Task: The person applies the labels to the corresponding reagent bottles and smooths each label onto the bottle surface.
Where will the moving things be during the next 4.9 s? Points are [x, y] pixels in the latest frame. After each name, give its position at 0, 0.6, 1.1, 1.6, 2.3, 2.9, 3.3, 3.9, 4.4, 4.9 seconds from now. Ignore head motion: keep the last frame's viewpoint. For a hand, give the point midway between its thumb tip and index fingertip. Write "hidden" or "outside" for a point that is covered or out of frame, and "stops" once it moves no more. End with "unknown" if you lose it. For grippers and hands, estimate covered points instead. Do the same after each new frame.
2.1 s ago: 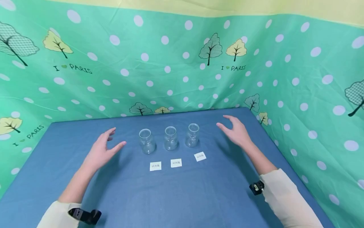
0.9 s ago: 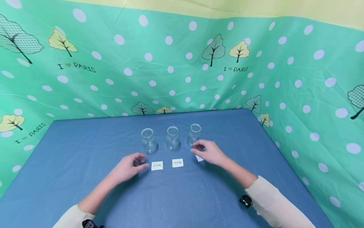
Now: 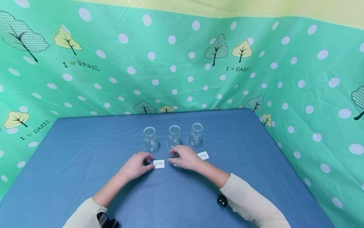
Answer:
white printed label: [159, 164] [159, 164] [158, 164] [157, 161] [156, 160] [155, 157] [156, 160] [156, 161] [157, 161] [158, 154]
right hand: [165, 158] [159, 164] [159, 165] [158, 163] [156, 161] [154, 160] [153, 163] [154, 163] [155, 163] [157, 160]

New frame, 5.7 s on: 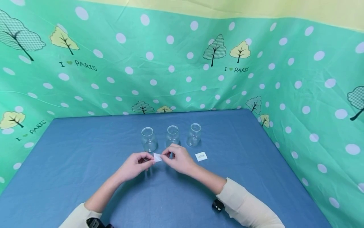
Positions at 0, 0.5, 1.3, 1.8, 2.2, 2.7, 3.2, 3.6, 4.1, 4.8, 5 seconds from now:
blank label backing paper: [156, 159] [156, 157] [155, 158] [154, 164] stops
left hand: [152, 164] [149, 163] [147, 164] [146, 170] [143, 173] [143, 174] [143, 171] [145, 164] [149, 163] stops
right hand: [158, 158] [162, 155] [165, 153] [166, 152] [166, 153] [166, 154] [166, 154] [165, 155] [161, 157] [158, 163] [157, 163]

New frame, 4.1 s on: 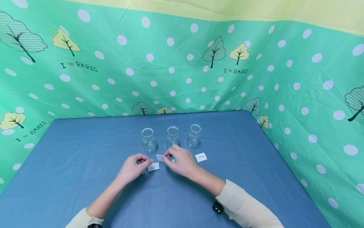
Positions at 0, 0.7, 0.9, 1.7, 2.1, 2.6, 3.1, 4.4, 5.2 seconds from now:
white printed label: [160, 158] [157, 161] [156, 162] [158, 159] [159, 158] [158, 158] [155, 154] [149, 148] [148, 146]
left hand: [149, 163] [151, 162] [150, 162] [148, 162] [149, 161] [148, 159] [147, 157] [141, 150] [141, 148]
right hand: [161, 158] [158, 163] [157, 164] [158, 165] [161, 157] [160, 156] [158, 154] [151, 148] [150, 147]

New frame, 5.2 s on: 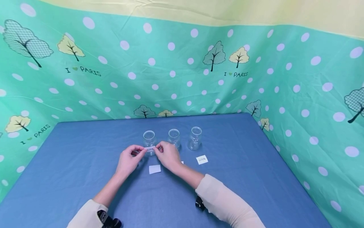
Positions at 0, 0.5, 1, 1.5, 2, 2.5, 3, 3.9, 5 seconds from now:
left hand: [142, 151] [142, 150] [141, 149] [140, 145] [141, 146] [141, 147] [141, 145] [139, 149] [168, 166]
right hand: [152, 149] [151, 149] [152, 149] [153, 145] [153, 145] [153, 145] [153, 145] [156, 152] [181, 163]

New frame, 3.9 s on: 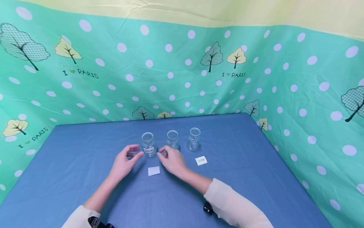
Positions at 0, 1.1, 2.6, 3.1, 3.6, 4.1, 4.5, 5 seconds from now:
white printed label: [181, 165] [181, 165] [178, 165] [178, 162] [177, 161] [176, 159] [174, 159] [174, 161]
left hand: [138, 151] [167, 168] [170, 168] [171, 167] [170, 168] [169, 166] stops
right hand: [155, 154] [180, 164] [180, 167] [180, 163] [179, 163] [177, 160] [173, 164] [172, 164]

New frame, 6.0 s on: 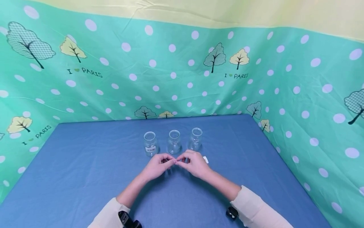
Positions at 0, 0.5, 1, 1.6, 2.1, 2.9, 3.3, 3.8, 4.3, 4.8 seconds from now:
white printed label: [176, 160] [177, 159] [178, 157] [182, 153] [187, 150] [187, 150] [187, 151] [186, 152] [185, 155] [184, 155]
blank label backing paper: hidden hidden [176, 158] [178, 158] [179, 157] [181, 164] stops
left hand: [173, 163] [174, 163] [172, 162] [173, 163] [172, 163] [175, 169] [173, 170] [171, 170] [171, 169] [170, 167]
right hand: [173, 164] [174, 163] [177, 158] [184, 153] [189, 149] [190, 150] [189, 151] [189, 152] [187, 154] [186, 154]

